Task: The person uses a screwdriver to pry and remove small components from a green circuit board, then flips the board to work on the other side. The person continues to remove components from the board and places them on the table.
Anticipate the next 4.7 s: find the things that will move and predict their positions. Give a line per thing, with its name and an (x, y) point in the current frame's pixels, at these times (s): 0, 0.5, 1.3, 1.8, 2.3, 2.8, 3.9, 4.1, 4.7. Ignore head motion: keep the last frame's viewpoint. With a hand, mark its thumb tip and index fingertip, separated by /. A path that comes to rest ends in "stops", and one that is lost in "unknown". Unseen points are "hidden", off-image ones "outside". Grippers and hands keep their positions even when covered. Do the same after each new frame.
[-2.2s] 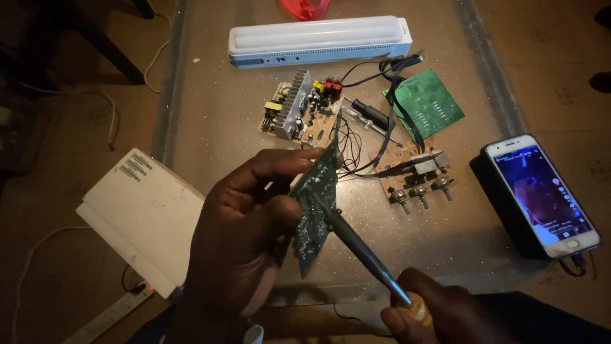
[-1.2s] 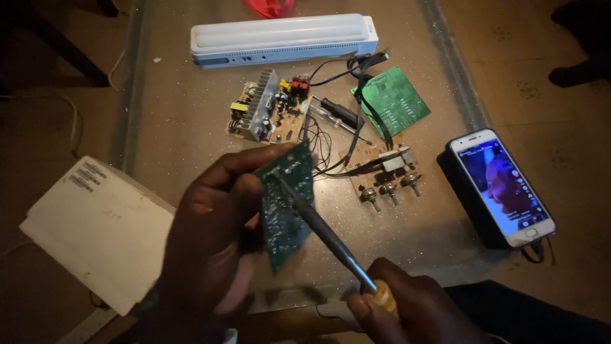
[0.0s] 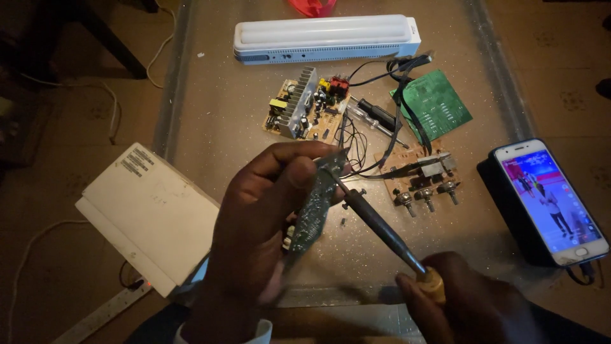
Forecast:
green and brown circuit board: (315, 208) (304, 218) (303, 213) (300, 216) (307, 210) (307, 209) (277, 227) (277, 229) (289, 216)
soldering iron with wooden handle: (396, 245) (399, 242) (384, 239) (383, 238) (379, 246) (382, 238) (384, 243) (383, 248) (384, 235)
left hand: (309, 167)/(328, 152) (319, 171)/(317, 154) (308, 160)/(313, 172) (300, 154)/(308, 174) (292, 147)/(319, 158) (296, 151)/(319, 154) (314, 169)/(313, 160) (311, 173)/(314, 156) (306, 168)/(317, 155)
right hand: (402, 283)/(415, 283) (408, 276)/(422, 282) (394, 284)/(408, 280) (394, 286)/(407, 279) (382, 296)/(387, 300) (388, 290)/(391, 289) (391, 288)/(404, 294) (388, 292)/(404, 306) (395, 285)/(413, 271)

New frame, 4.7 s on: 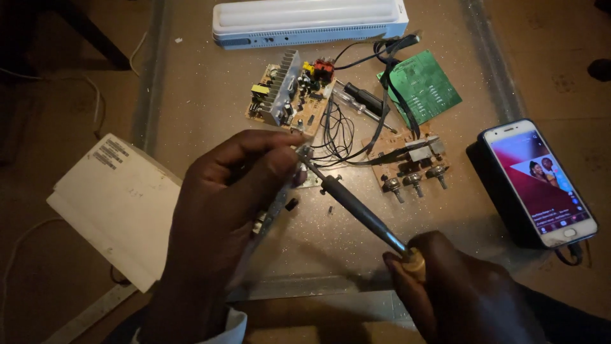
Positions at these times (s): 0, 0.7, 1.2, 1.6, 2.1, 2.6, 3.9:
green and brown circuit board: (274, 208) (320, 192) (325, 195) (318, 194) (310, 204) (311, 202) (294, 199)
soldering iron with wooden handle: (376, 225) (364, 243) (363, 240) (363, 241) (364, 242) (357, 237) (369, 230)
left hand: (290, 157)/(302, 143) (280, 158)/(311, 143) (270, 148)/(319, 138) (277, 156)/(312, 143) (278, 160)/(310, 148) (270, 150)/(317, 146) (283, 145)/(303, 143)
right hand: (387, 275)/(405, 260) (371, 298)/(380, 312) (376, 297)/(380, 314) (371, 296)/(380, 308) (365, 291)/(374, 295) (364, 286)/(378, 299) (375, 282)/(385, 277)

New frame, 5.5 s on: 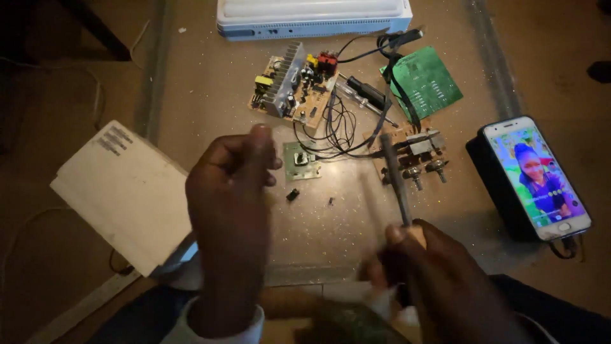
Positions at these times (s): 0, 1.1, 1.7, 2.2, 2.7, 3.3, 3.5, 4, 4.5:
green and brown circuit board: (355, 325) hidden hidden (362, 274) (362, 279) (375, 255) (378, 263) (393, 287) (396, 255)
soldering iron with wooden handle: (401, 196) (443, 160) (434, 143) (530, 148) (550, 148) (542, 146) (552, 152) (567, 149) (543, 154)
left hand: (268, 141)/(275, 153) (394, 320)/(388, 319) outside (342, 288)/(403, 204) (319, 262)/(447, 311) (377, 304)/(397, 194) (355, 287)/(426, 269) (392, 343)/(419, 210) (422, 318)/(387, 184)
right hand: (371, 227)/(369, 254) (426, 227)/(415, 263) (417, 202)/(421, 233) (435, 242)/(461, 235) (439, 249)/(481, 236) (437, 234)/(479, 240) (444, 249)/(487, 242) (448, 250)/(487, 240) (460, 251)/(477, 238)

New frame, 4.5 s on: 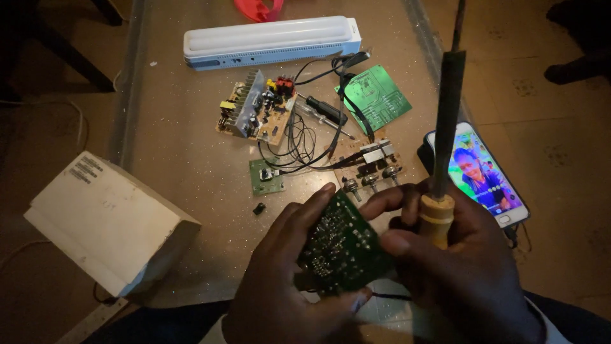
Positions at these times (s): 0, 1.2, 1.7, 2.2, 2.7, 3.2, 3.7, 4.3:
green and brown circuit board: (344, 247) (249, 195) (234, 189) (244, 190) (245, 193) (230, 200) (230, 202) (237, 208)
soldering iron with wooden handle: (445, 148) (337, 211) (314, 228) (318, 234) (317, 240) (317, 248) (323, 251) (328, 244)
left hand: (366, 300)/(331, 185) (197, 172)/(243, 130) (194, 179)/(234, 129) (207, 186)/(241, 132) (218, 191)/(246, 134) (212, 210)/(237, 146) (219, 215)/(235, 150) (224, 217)/(244, 154)
right hand: (388, 236)/(406, 225) (347, 258)/(342, 248) (327, 272)/(324, 294) (340, 272)/(329, 302) (338, 280)/(334, 311) (338, 286)/(343, 318) (339, 289)/(349, 322) (341, 284)/(355, 307)

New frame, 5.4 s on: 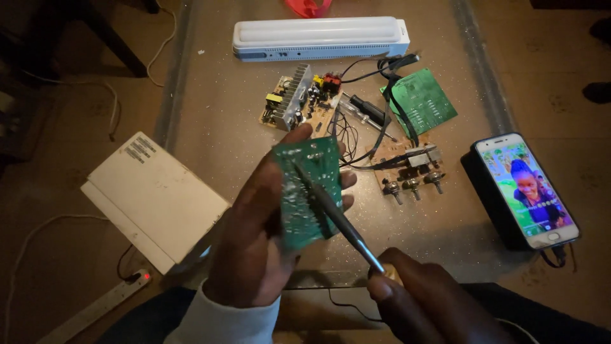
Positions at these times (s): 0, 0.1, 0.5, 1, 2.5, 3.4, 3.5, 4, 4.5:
green and brown circuit board: (309, 193) (298, 194) (285, 203) (280, 209) (291, 200) (341, 209) (360, 216) (370, 222) (374, 217)
soldering iron with wooden handle: (351, 235) (354, 235) (364, 228) (375, 228) (377, 226) (435, 185) (436, 182) (436, 187) (450, 178)
left hand: (275, 174)/(308, 130) (258, 162)/(306, 132) (253, 163)/(309, 145) (262, 173)/(314, 162) (265, 178)/(308, 151) (379, 236)/(355, 201) (392, 245)/(376, 217) (401, 244)/(387, 228) (402, 233)/(395, 219)
right hand: (372, 275)/(374, 314) (376, 275)/(364, 301) (386, 269)/(382, 291) (389, 268)/(395, 269) (392, 264)/(394, 281) (419, 258)/(398, 242) (416, 262)/(400, 229) (400, 261)/(398, 246) (408, 247)/(402, 234)

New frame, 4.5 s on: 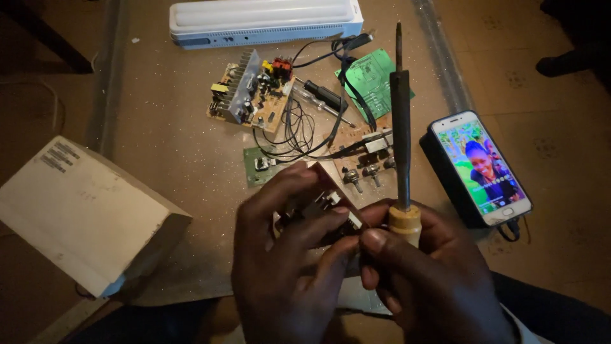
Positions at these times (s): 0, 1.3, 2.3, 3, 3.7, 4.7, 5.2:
green and brown circuit board: (327, 208) (330, 262) (327, 275) (326, 259) (326, 265) stops
soldering iron with wooden handle: (403, 161) (397, 148) (383, 159) (391, 145) (384, 148) (363, 159) (372, 151)
left hand: (352, 223)/(342, 210) (334, 232)/(346, 232) (331, 241)/(336, 248) (322, 230)/(334, 206) (320, 236)/(336, 214) (325, 234)/(337, 224) (325, 239)/(340, 229)
right hand: (365, 236)/(360, 223) (366, 229)/(375, 222) (359, 241)/(373, 239) (354, 225)/(361, 208) (349, 222)/(362, 216) (335, 222)/(350, 217) (340, 223)/(354, 222)

